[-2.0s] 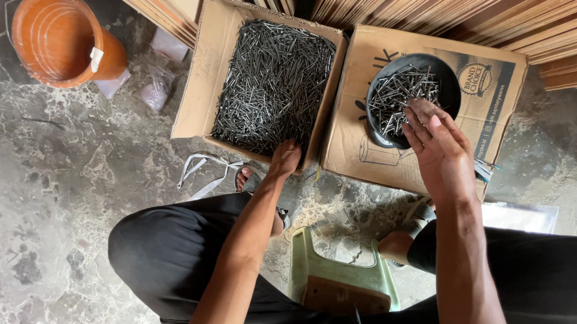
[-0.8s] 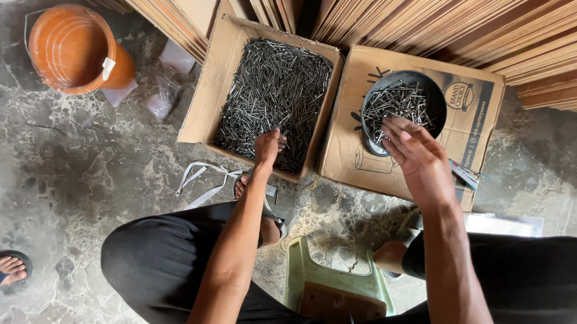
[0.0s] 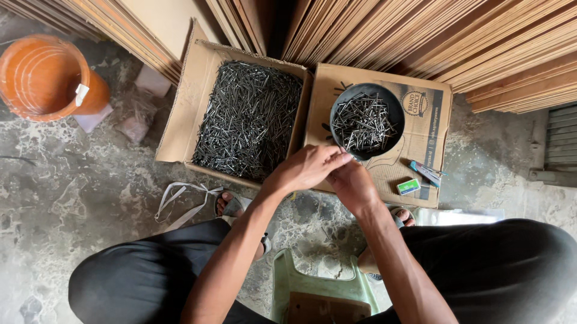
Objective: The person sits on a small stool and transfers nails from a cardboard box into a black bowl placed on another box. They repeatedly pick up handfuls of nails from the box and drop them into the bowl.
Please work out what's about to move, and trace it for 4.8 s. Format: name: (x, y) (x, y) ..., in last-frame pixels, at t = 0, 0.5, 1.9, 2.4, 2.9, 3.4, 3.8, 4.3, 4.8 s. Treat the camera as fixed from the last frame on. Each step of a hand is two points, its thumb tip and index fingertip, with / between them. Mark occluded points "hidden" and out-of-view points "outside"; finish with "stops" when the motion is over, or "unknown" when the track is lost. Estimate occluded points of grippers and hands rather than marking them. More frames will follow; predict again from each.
small bunch of steel nails: hidden hidden hidden hidden hidden hidden (270, 150) (345, 142) (357, 148)
left hand: (347, 155)/(338, 166) (355, 160)/(352, 161) (273, 141)/(275, 138) (271, 177)/(271, 172) (271, 177)/(270, 175) (272, 178)/(269, 179) (266, 150)/(267, 152) (344, 153)/(345, 150) (342, 141)/(340, 133)
right hand: (343, 146)/(323, 144) (352, 148)/(339, 147) (399, 114)/(400, 114) (339, 147)/(331, 141) (334, 151)/(326, 147) (334, 150)/(327, 147) (327, 158)/(320, 155) (369, 141)/(347, 134) (372, 140)/(352, 140)

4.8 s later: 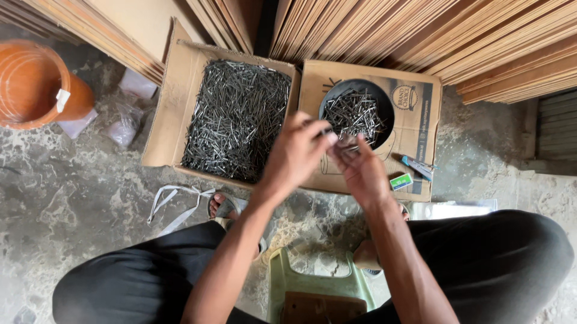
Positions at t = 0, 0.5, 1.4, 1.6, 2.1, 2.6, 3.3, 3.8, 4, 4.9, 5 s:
small bunch of steel nails: (347, 144) (357, 125) hidden hidden hidden hidden hidden hidden hidden hidden hidden
small bunch of steel nails: hidden hidden hidden (254, 162) (329, 121) (364, 137) hidden hidden hidden hidden hidden
left hand: (331, 139)/(329, 130) (260, 169)/(260, 165) (263, 177)/(264, 173) (258, 162)/(259, 162) (324, 125)/(325, 120) (315, 120)/(314, 116) (263, 173)/(262, 160) (268, 179)/(269, 168) (266, 177)/(269, 166) (277, 174)/(270, 173) (276, 179)/(270, 176)
right hand: (362, 136)/(342, 136) (365, 127)/(357, 120) (336, 142)/(329, 138) (336, 143)/(329, 139) (339, 131)/(323, 133) (376, 130)/(364, 126) (351, 133)/(346, 123) (343, 138)/(336, 130) (342, 138)/(335, 130) (336, 142)/(329, 136) (333, 145)/(325, 138)

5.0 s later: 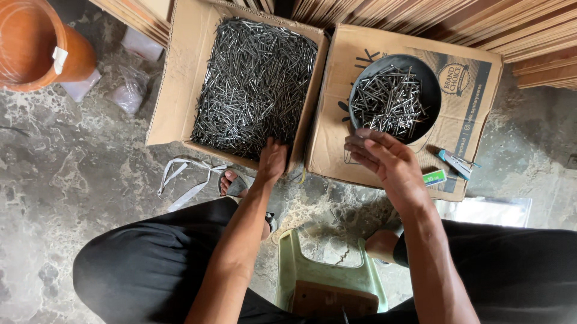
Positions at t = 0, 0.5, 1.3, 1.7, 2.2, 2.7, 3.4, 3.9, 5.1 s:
small bunch of steel nails: hidden hidden (282, 123) (340, 133) (404, 121) hidden hidden hidden hidden
left hand: (290, 158)/(284, 154) (276, 153)/(278, 143) (287, 117)/(285, 113) (345, 132)/(345, 124) (278, 141)/(281, 131) (278, 159)/(282, 148) (276, 159)/(275, 151) (278, 166)/(279, 158) (364, 149)/(373, 145)
right hand: (368, 141)/(358, 130) (358, 140)/(350, 132) (334, 149)/(332, 134) (339, 145)/(337, 145) (390, 122)/(424, 103) (345, 149)/(344, 134) (345, 148)/(342, 136) (346, 149)/(342, 138) (385, 128)/(364, 125)

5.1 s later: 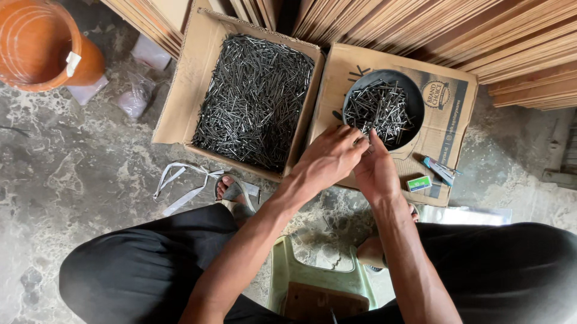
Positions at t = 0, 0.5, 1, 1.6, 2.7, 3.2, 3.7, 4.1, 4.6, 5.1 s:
small bunch of steel nails: (365, 140) (393, 119) hidden hidden hidden hidden hidden hidden hidden hidden
small bunch of steel nails: hidden hidden hidden hidden (331, 135) (376, 143) (392, 121) hidden hidden hidden
left hand: (355, 152)/(363, 148) (286, 125)/(290, 121) (269, 166)/(273, 155) (270, 166)/(271, 163) (330, 142)/(335, 136) (374, 167)/(391, 161) (263, 144)/(269, 137) (271, 164)/(276, 142) (274, 157)/(275, 142) (273, 161)/(274, 158)
right hand: (374, 134)/(355, 131) (421, 111)/(393, 119) (371, 132)/(361, 125) (373, 133)/(362, 127) (347, 136)/(318, 149) (379, 138)/(366, 138) (427, 115)/(400, 125) (393, 125)/(383, 117) (398, 121)/(380, 118) (397, 122)/(379, 119)

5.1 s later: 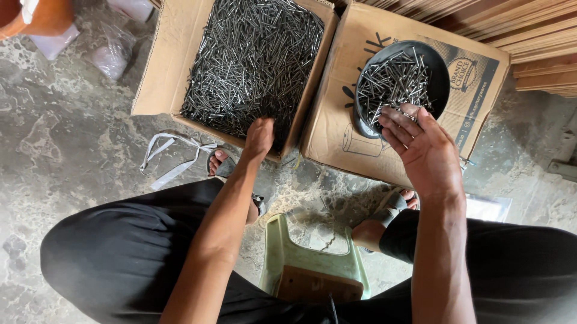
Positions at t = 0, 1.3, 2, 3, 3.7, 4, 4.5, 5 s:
small bunch of steel nails: hidden (390, 127) (420, 114) hidden hidden hidden hidden hidden
small bunch of steel nails: hidden hidden hidden hidden (269, 86) (356, 127) (370, 127) (412, 111)
left hand: (271, 135)/(272, 132) (387, 149)/(405, 142) (279, 89)/(284, 76) (262, 129)/(263, 124) (271, 80)/(272, 76) (362, 120)/(362, 112) (372, 142)/(385, 131) (281, 92)/(284, 88)
right hand: (424, 111)/(403, 105) (400, 125)/(387, 122) (460, 110)/(424, 107) (402, 127)/(407, 98) (387, 129)/(382, 109) (388, 117)/(356, 110) (375, 124)/(351, 124) (442, 107)/(407, 104)

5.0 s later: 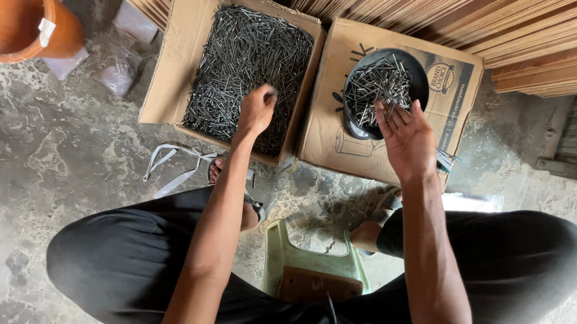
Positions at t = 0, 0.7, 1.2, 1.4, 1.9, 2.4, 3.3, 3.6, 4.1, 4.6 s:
small bunch of steel nails: hidden hidden hidden (267, 123) (263, 119) (303, 137) (337, 114) (388, 105) hidden hidden
left hand: (275, 98)/(279, 94) (279, 133)/(272, 114) (278, 134)/(278, 126) (268, 126)/(268, 122) (265, 112)/(263, 109) (307, 131)/(308, 128) (331, 114)/(331, 92) (275, 115)/(276, 106) (260, 138)/(263, 132) (273, 129)/(269, 126)
right hand: (419, 101)/(390, 102) (398, 107)/(387, 99) (403, 106)/(391, 101) (405, 106)/(391, 103) (353, 125)/(347, 122) (326, 124)/(320, 119) (345, 124)/(337, 126) (387, 109)/(383, 99) (386, 109)/(408, 88) (369, 121)/(366, 106)

